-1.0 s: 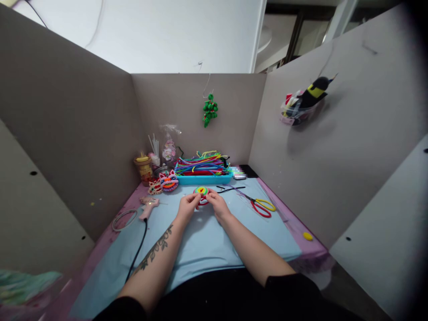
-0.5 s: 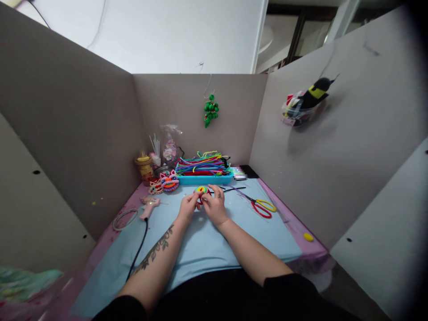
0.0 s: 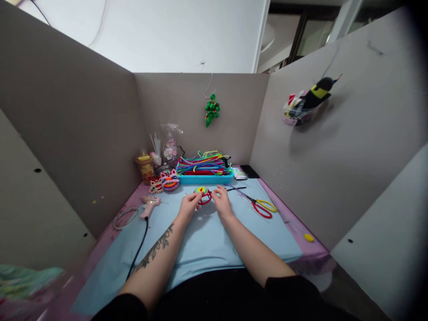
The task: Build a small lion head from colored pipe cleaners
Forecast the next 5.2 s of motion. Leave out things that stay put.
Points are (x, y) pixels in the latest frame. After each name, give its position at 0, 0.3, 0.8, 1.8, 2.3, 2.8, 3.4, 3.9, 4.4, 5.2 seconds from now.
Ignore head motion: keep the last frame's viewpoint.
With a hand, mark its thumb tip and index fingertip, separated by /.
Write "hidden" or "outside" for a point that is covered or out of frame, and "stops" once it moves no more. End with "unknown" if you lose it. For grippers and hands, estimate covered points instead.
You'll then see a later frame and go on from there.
red pipe cleaner lion head frame with rainbow spiral top: (203, 195) (203, 194) (205, 194) (207, 192) (204, 197) (201, 204) (202, 195) stops
left hand: (202, 194)/(205, 196) (201, 193)/(204, 194) (203, 196)/(206, 195) (202, 195)/(200, 186) (200, 196)/(198, 186) (203, 207)/(203, 196) (203, 200)/(203, 194) (201, 198)/(202, 199) stops
right hand: (212, 193)/(212, 192) (208, 195)/(209, 194) (209, 193)/(209, 196) (213, 191)/(212, 194) (208, 199)/(208, 199) (208, 200)/(207, 197) (206, 197)/(207, 198) (205, 198)/(203, 198) (205, 199)/(203, 195) (206, 197)/(204, 194)

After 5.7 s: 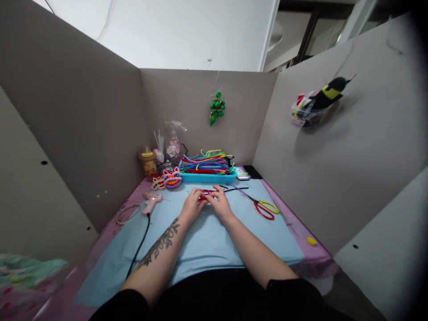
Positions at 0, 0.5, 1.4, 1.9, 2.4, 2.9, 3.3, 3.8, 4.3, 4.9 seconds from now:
left hand: (206, 201)/(206, 198) (206, 199)/(205, 199) (207, 198)/(207, 200) (203, 195)/(203, 201) (204, 196)/(204, 202) (204, 197)/(204, 203) (203, 195)/(202, 203) (205, 196)/(204, 203) (204, 197)/(204, 201) (209, 200)/(200, 181)
right hand: (207, 196)/(208, 199) (211, 193)/(212, 198) (209, 195)/(212, 199) (208, 197)/(208, 194) (208, 198)/(206, 198) (208, 198)/(205, 197) (212, 194)/(212, 193) (211, 194)/(212, 198) (213, 195)/(211, 191) (213, 191)/(215, 194)

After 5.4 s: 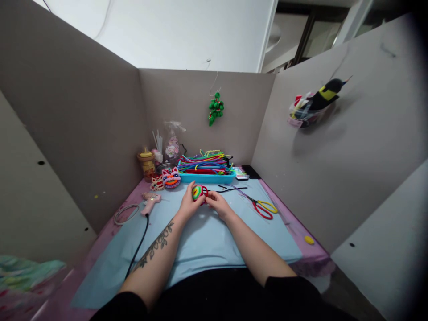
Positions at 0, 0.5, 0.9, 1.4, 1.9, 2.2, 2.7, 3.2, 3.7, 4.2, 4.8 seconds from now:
left hand: (204, 197)/(196, 182) (205, 201)/(198, 184) (207, 206)/(205, 188) (199, 192)/(199, 187) (197, 191)/(197, 191) (197, 192)/(197, 192) (201, 195)/(200, 193) (204, 197)/(201, 189) (198, 189)/(199, 192) (202, 195)/(201, 192) (196, 191)/(198, 188)
right hand: (205, 198)/(205, 197) (206, 197)/(206, 200) (206, 200)/(204, 202) (204, 201)/(200, 198) (205, 198)/(203, 194) (203, 200)/(202, 201) (204, 199)/(204, 200) (206, 197)/(205, 199) (206, 196)/(207, 191) (209, 193)/(208, 195) (206, 196)/(207, 188)

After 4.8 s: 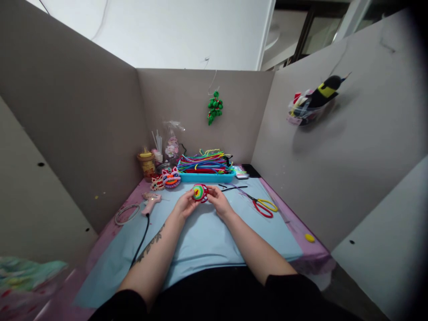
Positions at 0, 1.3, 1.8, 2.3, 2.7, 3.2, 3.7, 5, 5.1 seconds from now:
red pipe cleaner lion head frame with rainbow spiral top: (200, 193) (204, 201) (204, 202) (195, 200) (196, 200) (200, 203) (199, 203) (199, 198) (200, 199)
left hand: (196, 190)/(198, 187) (205, 216)/(200, 190) (206, 215)/(199, 190) (190, 200)/(190, 186) (201, 211)/(194, 185) (204, 215)/(200, 187) (195, 209)/(195, 188) (200, 206)/(203, 195) (201, 205)/(202, 193)
right hand: (206, 195)/(207, 187) (206, 209)/(202, 190) (207, 212)/(202, 194) (213, 204)/(207, 192) (207, 206)/(201, 192) (207, 207)/(200, 194) (199, 212)/(200, 194) (207, 201)/(205, 191) (206, 201)/(204, 192)

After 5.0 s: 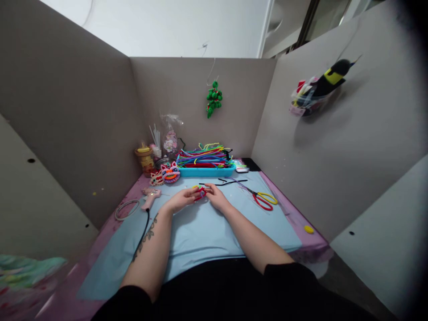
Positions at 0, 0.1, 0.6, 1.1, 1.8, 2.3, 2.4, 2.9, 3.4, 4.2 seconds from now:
left hand: (199, 201)/(203, 189) (200, 200)/(201, 187) (196, 193)/(196, 184) (197, 200)/(196, 189) (197, 187)/(192, 175) (201, 191)/(199, 179) (201, 191)/(199, 179) (202, 191)/(200, 180) (200, 190)/(196, 177) (202, 190)/(197, 177)
right hand: (207, 195)/(204, 186) (206, 195)/(203, 187) (208, 195)/(205, 187) (213, 193)/(209, 188) (211, 185)/(211, 184) (206, 189)/(206, 191) stops

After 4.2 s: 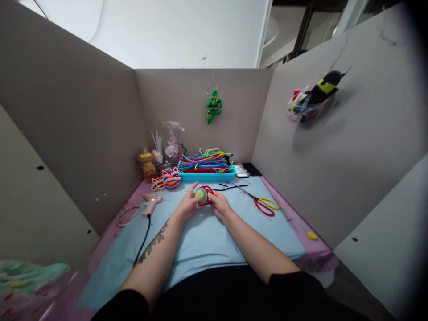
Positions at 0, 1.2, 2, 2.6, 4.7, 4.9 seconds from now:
red pipe cleaner lion head frame with rainbow spiral top: (203, 196) (201, 192) (203, 195) (200, 194) (183, 184) (183, 189)
left hand: (203, 195)/(199, 183) (203, 193)/(198, 185) (206, 200)/(194, 187) (197, 191)/(191, 193) (181, 186)/(178, 183) (179, 189)/(177, 186)
right hand: (207, 193)/(204, 191) (202, 196)/(203, 197) (208, 189)/(207, 196) (211, 189)/(208, 194) (201, 159)/(200, 162) (208, 150)/(206, 152)

